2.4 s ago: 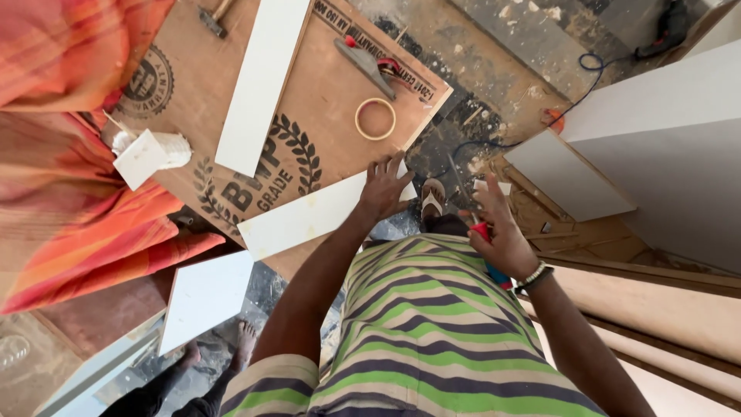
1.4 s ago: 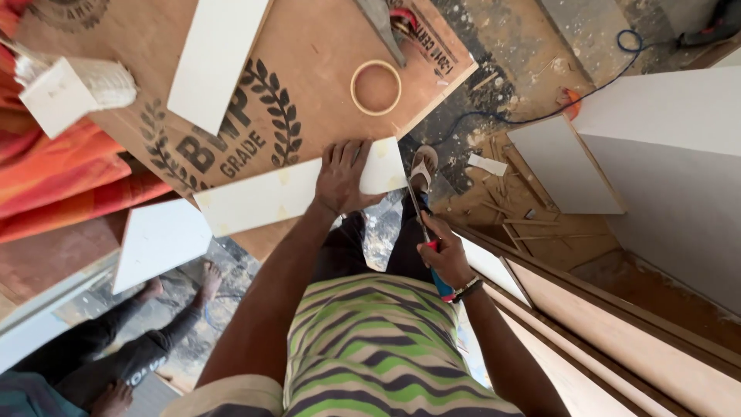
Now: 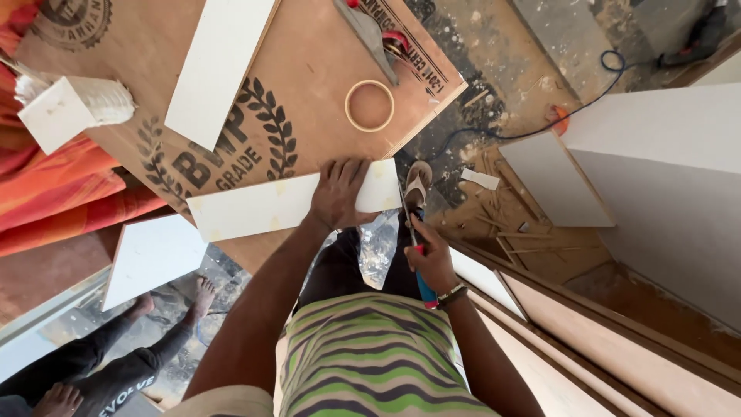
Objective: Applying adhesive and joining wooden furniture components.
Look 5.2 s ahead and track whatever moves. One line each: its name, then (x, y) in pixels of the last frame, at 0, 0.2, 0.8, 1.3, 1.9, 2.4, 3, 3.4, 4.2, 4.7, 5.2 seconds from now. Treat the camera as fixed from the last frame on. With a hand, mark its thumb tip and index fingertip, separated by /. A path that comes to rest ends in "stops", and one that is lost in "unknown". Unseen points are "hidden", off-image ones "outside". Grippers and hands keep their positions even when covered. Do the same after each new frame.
white laminated board with tape tabs: (294, 202) (293, 207) (320, 197) (229, 98) outside outside outside stops
chisel with blue and red handle: (417, 247) (422, 232) (486, 229) (443, 177) (347, 110) (329, 27) outside outside stops
white laminate strip with grey back: (222, 56) (222, 56) (222, 56) (222, 56) (222, 56) (222, 56) (239, 23) (251, 40) (252, 58) (266, 68) (262, 67)
left hand: (375, 212)/(366, 157) (376, 216)/(368, 160) (342, 218)/(316, 158) (282, 126)/(264, 111) outside outside (292, 112)/(230, 79) (292, 137)/(238, 100) (287, 175)/(210, 172) (297, 177)/(244, 175) (280, 179)/(243, 172)
right hand: (407, 245)/(412, 211) (408, 225)/(415, 192) (488, 216)/(501, 180) (450, 169)/(452, 129) (365, 136)/(348, 98) (339, 62)/(334, 16) outside outside outside (362, 9)/outside (361, 1)/outside

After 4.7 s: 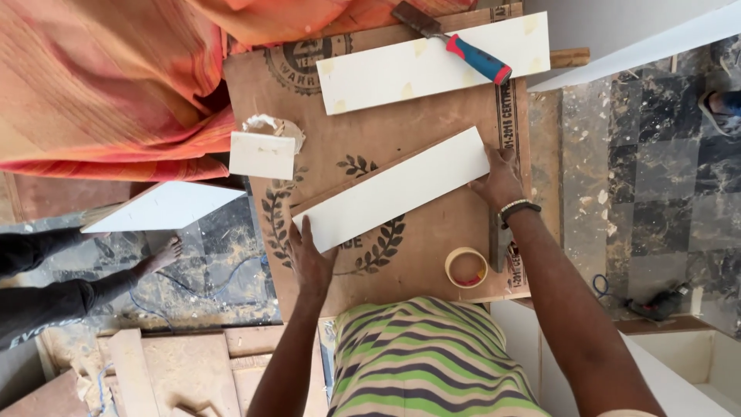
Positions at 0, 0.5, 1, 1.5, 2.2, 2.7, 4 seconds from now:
white laminate strip with grey back: (391, 190) (388, 182) (385, 184) (383, 182) (386, 192) (347, 276) (380, 262)
brown plywood strip: (386, 171) hidden hidden hidden hidden (369, 214) (369, 214)
small white spreader card: (262, 155) (262, 155) (262, 155) (262, 155) (262, 155) (262, 155) (328, 163)
left hand: (339, 248)/(301, 219) (324, 238)/(300, 213) (322, 237)/(300, 217) (317, 236)/(296, 214) (325, 235)/(321, 198) (290, 290)/(292, 276) (310, 135)/(277, 117)
right hand: (470, 186)/(489, 145) (473, 180)/(485, 146) (471, 181)/(485, 151) (468, 181)/(479, 146) (405, 242)/(417, 219) (399, 272)/(403, 248) (365, 172)/(364, 187)

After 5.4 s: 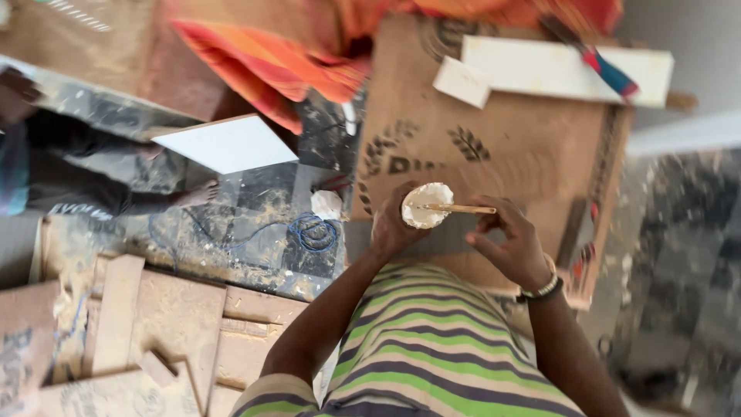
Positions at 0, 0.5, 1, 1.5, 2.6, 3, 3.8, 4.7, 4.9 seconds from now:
white glue cup: (426, 206) (431, 245) (437, 244) (472, 211) (472, 205) (426, 218) (361, 237) (425, 252) (418, 242)
wooden glue stick: (454, 208) (463, 269) (467, 272) (520, 242) (541, 226) (547, 205) (500, 213) (459, 270) (461, 267)
left hand: (435, 223)/(417, 185) (430, 251)/(417, 217) (428, 251)/(420, 216) (456, 226)/(453, 188) (454, 221)/(448, 181) (422, 239)/(405, 197) (372, 248)/(345, 221) (414, 258)/(405, 225) (416, 252)/(397, 218)
right hand: (470, 237)/(477, 200) (463, 256)/(464, 249) (468, 264)/(469, 258) (534, 268)/(522, 268) (526, 239)/(513, 239) (527, 219)/(528, 218) (495, 221)/(488, 224) (451, 254)/(452, 251) (472, 266)/(472, 263)

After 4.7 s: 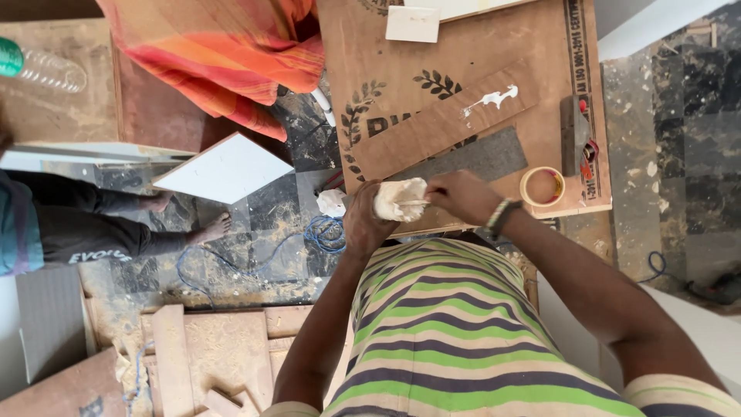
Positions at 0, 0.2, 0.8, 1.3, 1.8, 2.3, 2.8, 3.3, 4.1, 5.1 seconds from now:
white glue cup: (399, 200) (389, 192) (386, 183) (343, 184) (296, 198) (339, 193) (371, 185) (335, 189) (414, 111) (357, 26)
wooden glue stick: (426, 199) (430, 197) (425, 202) (421, 166) (433, 147) (512, 111) (442, 149) (398, 168) (445, 129) (400, 12)
small white spreader card: (412, 24) (412, 24) (412, 24) (412, 24) (412, 24) (412, 24) (412, 24) (412, 24) (412, 24) (406, 40)
left hand: (401, 217)/(379, 185) (400, 210)/(370, 182) (389, 201)/(366, 173) (365, 205)/(342, 168) (326, 219)/(298, 188) (350, 213)/(320, 187) (374, 210)/(343, 185) (350, 209)/(323, 185) (412, 147)/(392, 110) (369, 94)/(337, 71)
right hand: (428, 197)/(430, 195) (454, 205)/(455, 203) (440, 204)/(436, 218) (438, 189)/(428, 196) (448, 170)/(446, 173) (507, 143)/(510, 142) (456, 170)/(458, 166) (418, 184)/(420, 184) (462, 157)/(466, 148) (413, 48)/(407, 62)

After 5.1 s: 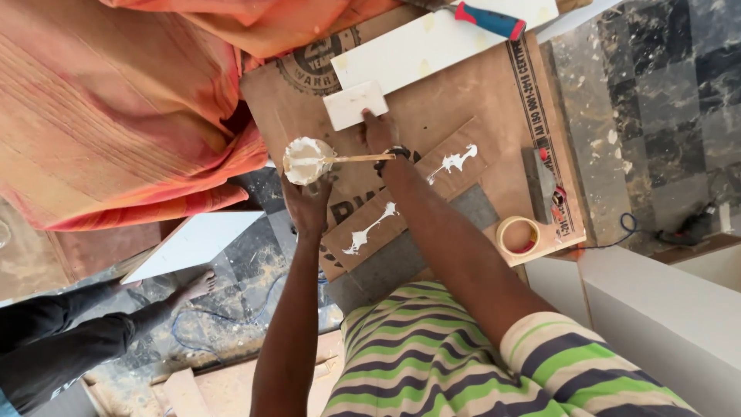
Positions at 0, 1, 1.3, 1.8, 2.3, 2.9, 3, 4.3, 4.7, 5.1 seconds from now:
small white spreader card: (354, 105) (424, 172) (410, 153) (400, 165) (383, 229) (309, 214) (301, 224) hidden hidden (310, 238)
left hand: (332, 181)/(293, 164) (355, 254)/(324, 218) (355, 256)/(324, 220) (356, 256)/(326, 220) (357, 255)/(319, 222) (307, 236)/(310, 229) (299, 234)/(307, 236) unknown
right hand: (363, 108)/(360, 121) (441, 157)/(450, 147) (415, 169)/(417, 143) (407, 178)/(411, 157) (389, 233)/(386, 212) (348, 189)/(353, 166) (360, 162)/(365, 133) (356, 105)/(359, 103) (355, 173)/(346, 154) (373, 159)/(365, 162)

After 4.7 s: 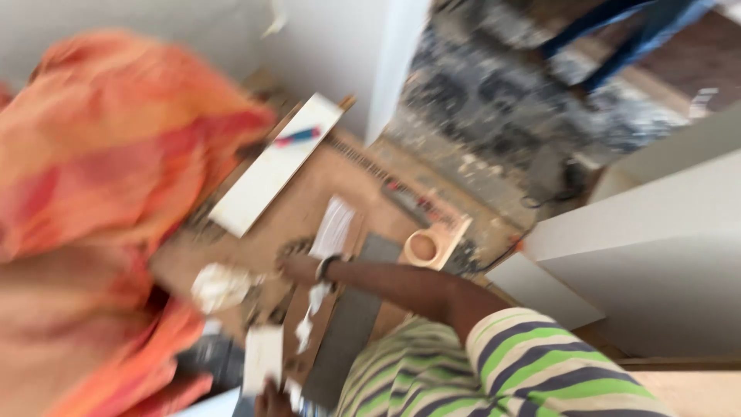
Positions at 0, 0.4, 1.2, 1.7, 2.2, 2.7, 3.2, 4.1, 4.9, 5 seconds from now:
wooden glue stick: hidden (267, 261) (332, 213) (360, 227) (364, 233) (345, 259) (310, 258) (223, 257) stops
small white spreader card: hidden (283, 346) (282, 345) (282, 340) (284, 341) (285, 337) (270, 348) (371, 234) (343, 222) (339, 230)
right hand: (291, 277)/(278, 268) (294, 256)/(293, 263) (361, 225)/(360, 230) (384, 238)/(387, 243) (384, 239)/(388, 251) (374, 250)/(383, 259) (243, 264)/(234, 246) (375, 230)/(373, 231) (349, 229)/(342, 221) (347, 246)/(338, 238)

